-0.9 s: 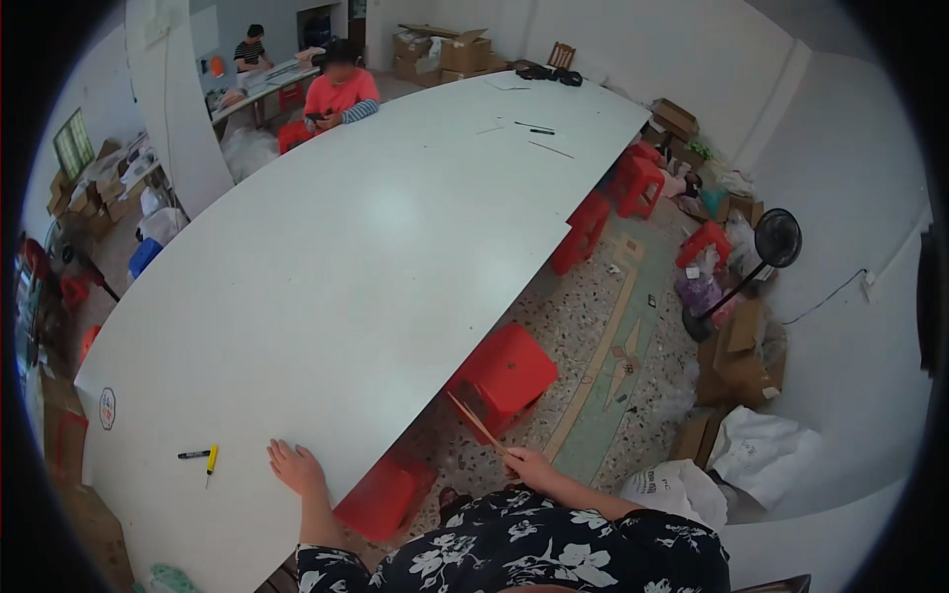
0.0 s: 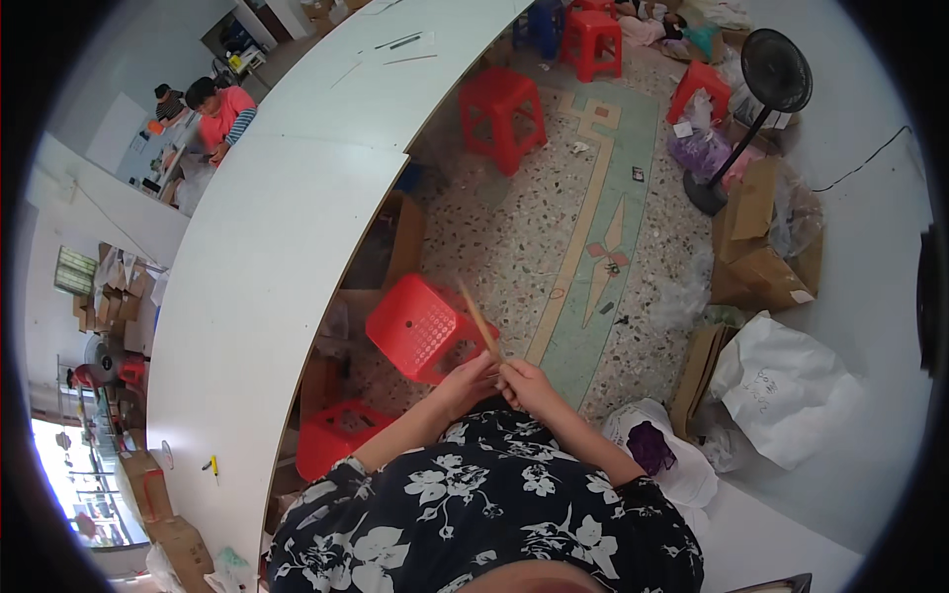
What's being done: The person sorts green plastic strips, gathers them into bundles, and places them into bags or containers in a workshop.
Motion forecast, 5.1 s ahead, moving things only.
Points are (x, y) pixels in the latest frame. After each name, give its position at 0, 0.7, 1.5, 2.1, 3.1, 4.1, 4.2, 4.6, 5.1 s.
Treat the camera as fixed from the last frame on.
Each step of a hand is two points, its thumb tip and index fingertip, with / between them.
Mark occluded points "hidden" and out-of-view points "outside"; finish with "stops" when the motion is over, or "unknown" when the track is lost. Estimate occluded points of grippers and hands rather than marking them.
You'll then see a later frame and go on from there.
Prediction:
pair of wooden chopsticks: (480, 323) (514, 190) (552, 231) (561, 162) (347, 141) (350, 124) stops
brown wooden stick: (411, 59) (411, 59) (411, 59) (411, 59) (411, 59) (394, 66) (390, 67) (381, 72) (381, 72)
left hand: (482, 351)/(505, 364) (517, 187)/(529, 196) (554, 228)/(560, 246) (564, 167)/(559, 180) (366, 147)/(354, 149) (392, 130)/(376, 128) (404, 127)/(389, 124) (429, 130)/(416, 130) (429, 130)/(417, 130)
right hand: (504, 368)/(495, 375) (548, 233)/(545, 246) (600, 264)/(608, 261) (613, 251)/(617, 259) (512, 103)/(511, 104) (423, 70)/(423, 68) (417, 71)/(417, 69) (409, 46)/(408, 44) (397, 44)/(399, 45)

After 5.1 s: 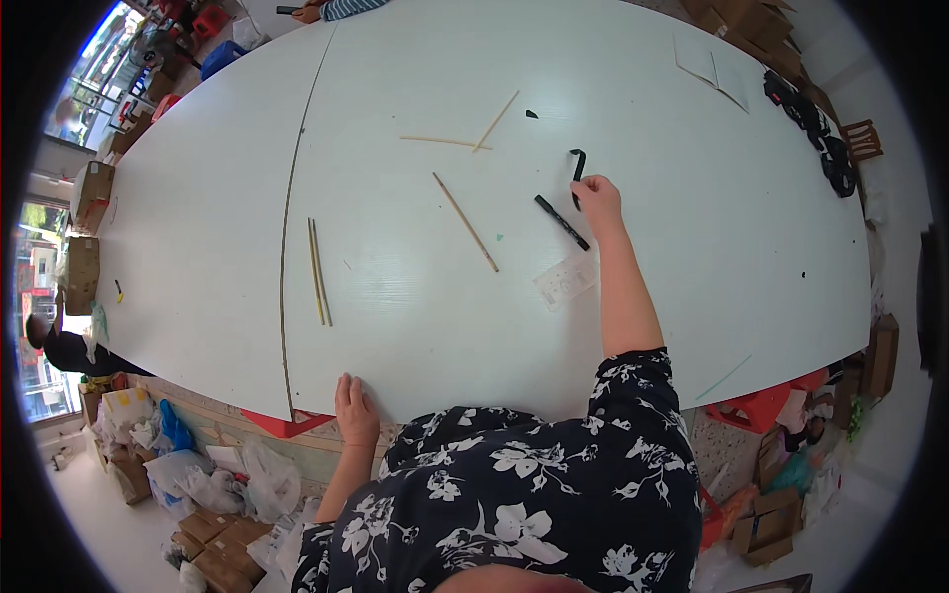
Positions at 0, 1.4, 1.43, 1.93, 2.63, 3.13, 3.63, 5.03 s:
pair of wooden chopsticks: (317, 273) (317, 273) (317, 273) (317, 273) (317, 273) (317, 273) (317, 273) (429, 140)
black flexible strip: (577, 175) (445, 362) (438, 367) (365, 393) (381, 385) (320, 360) (301, 360) (312, 386)
brown wooden stick: (466, 221) (466, 221) (466, 221) (466, 221) (466, 221) (440, 228) (422, 225) (432, 135)
thin pale bamboo stick: (446, 141) (446, 141) (446, 141) (446, 141) (459, 195) (439, 228) (415, 230) hidden
thin pale bamboo stick: (497, 120) (497, 120) (497, 120) (499, 117) (461, 179) (451, 214) (430, 220) hidden
left hand: (363, 395)/(356, 379) (403, 357)/(425, 354) (405, 351)/(428, 350) (357, 378)/(371, 377) (381, 372)/(392, 368) (323, 343)/(330, 343) (312, 344)/(318, 344) (317, 371)/(324, 371)
right hand: (576, 186)/(579, 188) (436, 334)/(456, 354) (425, 358)/(447, 372) (473, 150)/(492, 138) (495, 221)/(496, 217) (464, 257)/(471, 235) (435, 245)/(447, 240) (434, 165)/(444, 157)

